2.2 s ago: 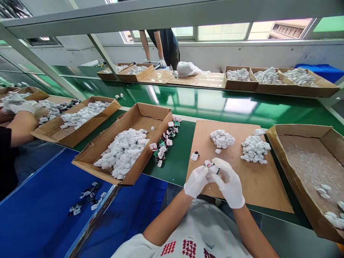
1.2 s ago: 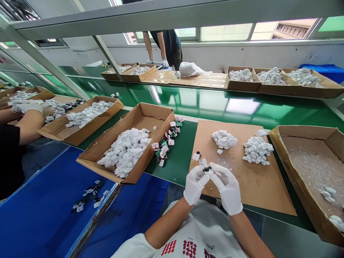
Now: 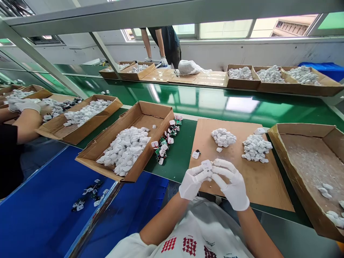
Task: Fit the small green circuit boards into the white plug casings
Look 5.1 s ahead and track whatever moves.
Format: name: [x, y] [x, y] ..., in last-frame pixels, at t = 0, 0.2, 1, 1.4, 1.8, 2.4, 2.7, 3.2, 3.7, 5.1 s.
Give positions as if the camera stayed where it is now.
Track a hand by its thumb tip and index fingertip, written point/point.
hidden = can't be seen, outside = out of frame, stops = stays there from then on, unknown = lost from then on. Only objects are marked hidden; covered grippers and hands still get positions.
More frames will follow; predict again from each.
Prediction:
left hand: [210, 171]/[212, 168] [212, 170]/[214, 166] [214, 171]/[215, 168] [210, 169]/[213, 173] [212, 172]/[212, 178] [211, 173]/[213, 177] [214, 172]/[217, 180] [215, 175]/[214, 164] [216, 176]/[215, 163] [208, 168]/[218, 178]

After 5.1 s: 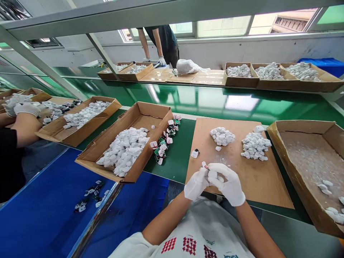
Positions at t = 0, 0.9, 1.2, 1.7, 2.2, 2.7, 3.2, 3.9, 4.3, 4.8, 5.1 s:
green circuit board with wired white plug plate: [207, 168] [207, 171] [205, 170] [205, 170] [201, 169] [203, 167] [201, 168] [201, 168] [203, 167] [202, 169] [199, 168]
white plug casing: [212, 174] [210, 176] [210, 174] [211, 176] [210, 173] [209, 170] [208, 168] [208, 172] [208, 171] [209, 173] [204, 173]
left hand: [206, 167]/[217, 177] [215, 178]/[216, 181] [212, 175]/[216, 174] [213, 173]/[214, 183] [209, 173]/[213, 169] [207, 169]/[210, 178] [208, 168]/[215, 167] [208, 169]/[215, 176] [206, 168]/[215, 174] [206, 171]/[212, 177] [203, 169]/[209, 177]
right hand: [211, 175]/[209, 168] [211, 169]/[210, 172] [214, 174]/[208, 166] [209, 177]/[207, 170] [211, 172]/[206, 170] [215, 168]/[206, 166] [214, 172]/[213, 167] [208, 177]/[206, 164] [209, 174]/[206, 164] [208, 178]/[204, 169] [210, 176]/[207, 160]

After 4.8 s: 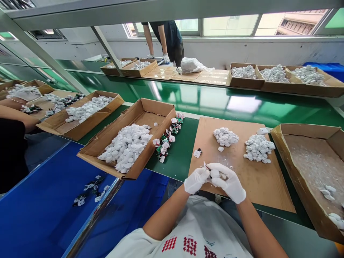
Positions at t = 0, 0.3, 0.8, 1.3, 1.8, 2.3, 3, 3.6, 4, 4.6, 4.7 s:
green circuit board with wired white plug plate: [207, 168] [198, 164] [215, 104] [217, 100] [195, 98] stops
green circuit board with wired white plug plate: [198, 153] [198, 153] [198, 153] [198, 153] [198, 153] [198, 153] [197, 152] [200, 159] [200, 159] [212, 162] [212, 163]
white plug casing: [214, 173] [203, 169] [216, 106] [218, 101] [195, 99] stops
left hand: [209, 171]/[214, 177] [206, 169]/[211, 177] [204, 162]/[218, 168] [204, 162]/[216, 170] [205, 162]/[215, 169] [207, 162]/[216, 169] [197, 156]/[199, 146] [200, 169]/[202, 162] [200, 162]/[201, 153] [211, 161]/[215, 156] [210, 160]/[215, 156]
right hand: [211, 178]/[206, 169] [212, 176]/[211, 160] [224, 110]/[225, 108] [226, 110]/[229, 108] [218, 153]/[217, 155] [259, 162]/[259, 157] [257, 166]/[255, 160] [217, 167]/[214, 163] [211, 164]/[207, 162] [217, 163]/[216, 158] [218, 164]/[216, 159]

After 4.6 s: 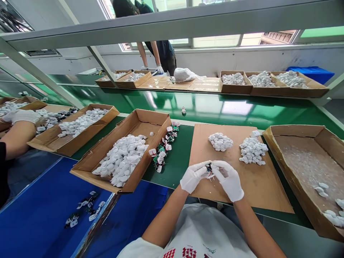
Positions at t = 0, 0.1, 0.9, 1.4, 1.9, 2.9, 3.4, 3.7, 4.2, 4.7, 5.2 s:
green circuit board with wired white plug plate: [209, 168] [209, 169] [208, 171] [208, 172] [209, 170] [209, 168] [206, 169] [203, 174] [206, 171] [207, 167] [205, 171]
left hand: [207, 168]/[211, 162] [207, 167]/[211, 162] [210, 168]/[213, 164] [209, 169]/[210, 164] [209, 169]/[210, 162] [206, 169]/[208, 157] [206, 167]/[207, 158] [200, 165]/[209, 170] [206, 167]/[212, 164] [207, 170]/[212, 165] [211, 177]/[211, 171]
right hand: [214, 169]/[213, 164] [214, 170]/[213, 165] [211, 169]/[211, 167] [211, 170]/[211, 167] [214, 172]/[209, 169] [209, 175]/[208, 165] [211, 173]/[207, 170] [214, 170]/[210, 167] [207, 175]/[204, 165] [212, 174]/[213, 168] [213, 179]/[214, 173]

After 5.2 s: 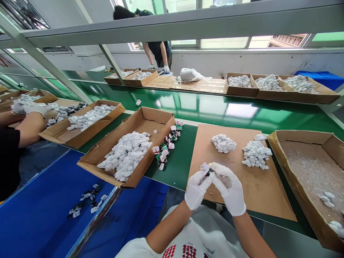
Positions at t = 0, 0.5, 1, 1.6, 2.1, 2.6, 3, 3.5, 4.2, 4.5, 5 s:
green circuit board with wired white plug plate: [207, 171] [209, 170] [211, 167] [209, 168] [209, 168] [207, 171] [208, 172] [210, 173] [208, 176] [203, 173] [200, 182]
white plug casing: [212, 175] [211, 175] [211, 175] [210, 176] [209, 177] [211, 179] [213, 180] [214, 182] [213, 184] [208, 178] [209, 182]
left hand: [213, 178]/[213, 171] [212, 179]/[212, 173] [206, 172]/[215, 169] [212, 174]/[214, 165] [209, 173]/[209, 182] [209, 173]/[214, 183] [214, 178]/[216, 185] [216, 180]/[217, 187] [211, 182]/[212, 194] [212, 178]/[213, 180] [212, 187]/[213, 171]
right hand: [215, 179]/[216, 173] [216, 179]/[210, 175] [214, 175]/[212, 169] [215, 170]/[211, 171] [210, 178]/[210, 168] [209, 182]/[209, 172] [209, 183]/[209, 173] [209, 186]/[208, 177] [211, 188]/[209, 182] [212, 181]/[212, 172] [213, 185]/[211, 180]

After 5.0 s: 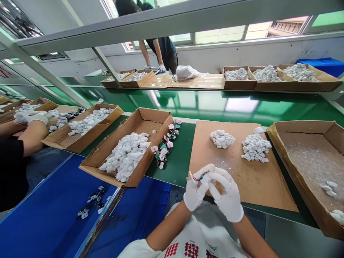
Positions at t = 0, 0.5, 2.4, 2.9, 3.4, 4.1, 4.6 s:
green circuit board with wired white plug plate: [198, 178] [198, 175] [205, 176] [205, 177] [207, 175] [207, 176] [208, 172]
white plug casing: [206, 178] [206, 177] [212, 184] stops
left hand: [209, 182]/[211, 167] [208, 180]/[213, 166] [210, 183]/[215, 190] [211, 181]/[214, 189] [204, 172]/[210, 194] [209, 176]/[210, 191] [216, 180]/[212, 184]

